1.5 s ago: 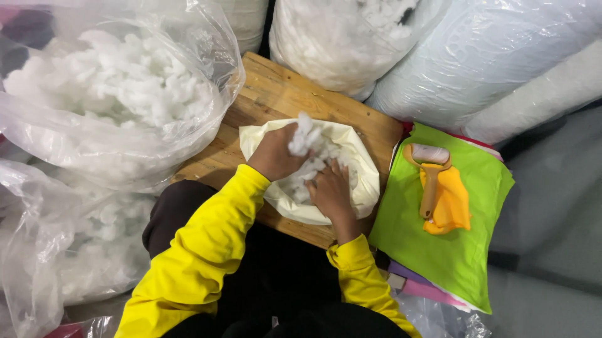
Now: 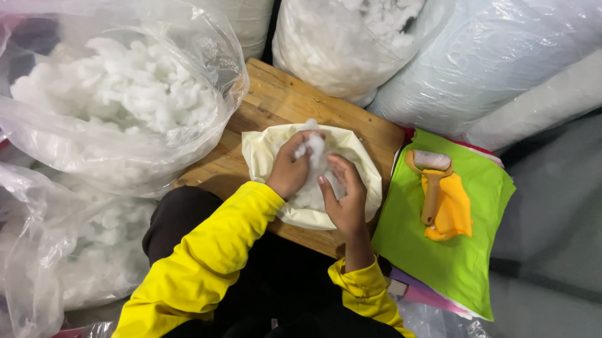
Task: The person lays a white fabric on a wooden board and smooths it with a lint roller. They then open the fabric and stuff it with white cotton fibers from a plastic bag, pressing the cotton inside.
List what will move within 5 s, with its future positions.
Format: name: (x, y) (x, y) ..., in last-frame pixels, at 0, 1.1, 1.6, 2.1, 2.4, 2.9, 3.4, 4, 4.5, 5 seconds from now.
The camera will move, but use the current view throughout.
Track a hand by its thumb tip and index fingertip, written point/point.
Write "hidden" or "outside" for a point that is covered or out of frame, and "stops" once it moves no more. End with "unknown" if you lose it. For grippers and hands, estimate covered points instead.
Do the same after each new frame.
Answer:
cream fabric cover: (312, 177) (312, 177) (312, 177) (312, 177) (312, 177) (312, 177) (317, 176) (316, 178) (324, 195) (352, 193)
white cotton stuffing: (313, 157) (320, 173) (316, 170) (319, 177) (309, 171) (314, 175) (317, 175) (318, 177) (324, 192) (352, 186)
left hand: (309, 151)/(324, 135) (303, 172)/(313, 162) (316, 205)/(323, 172) (307, 191)/(319, 152) (291, 187)/(302, 162) (298, 183)/(309, 164) (277, 134)/(274, 117) (270, 128)/(271, 139) (265, 151)/(266, 142) (242, 153)/(255, 128)
right hand: (320, 177)/(329, 155) (334, 192)/(331, 189) (313, 206)/(320, 194) (324, 210)/(336, 169) (310, 184)/(314, 170) (319, 199)/(323, 189) (388, 189)/(386, 183) (368, 190)/(354, 188) (405, 199)/(378, 193) (465, 226)/(472, 200)

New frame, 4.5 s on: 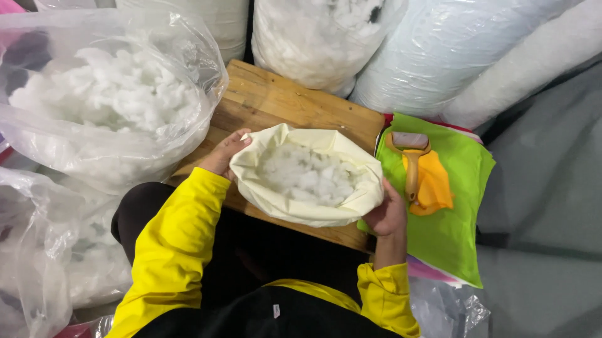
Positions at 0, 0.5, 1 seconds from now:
cream fabric cover: (307, 177) (328, 168) (348, 198)
white cotton stuffing: (307, 175) (328, 162) hidden
left hand: (248, 140)/(249, 133) (222, 137)/(232, 114) (230, 164)/(241, 133)
right hand: (382, 173)/(358, 172) (438, 193)/(443, 169) (484, 219)/(491, 192)

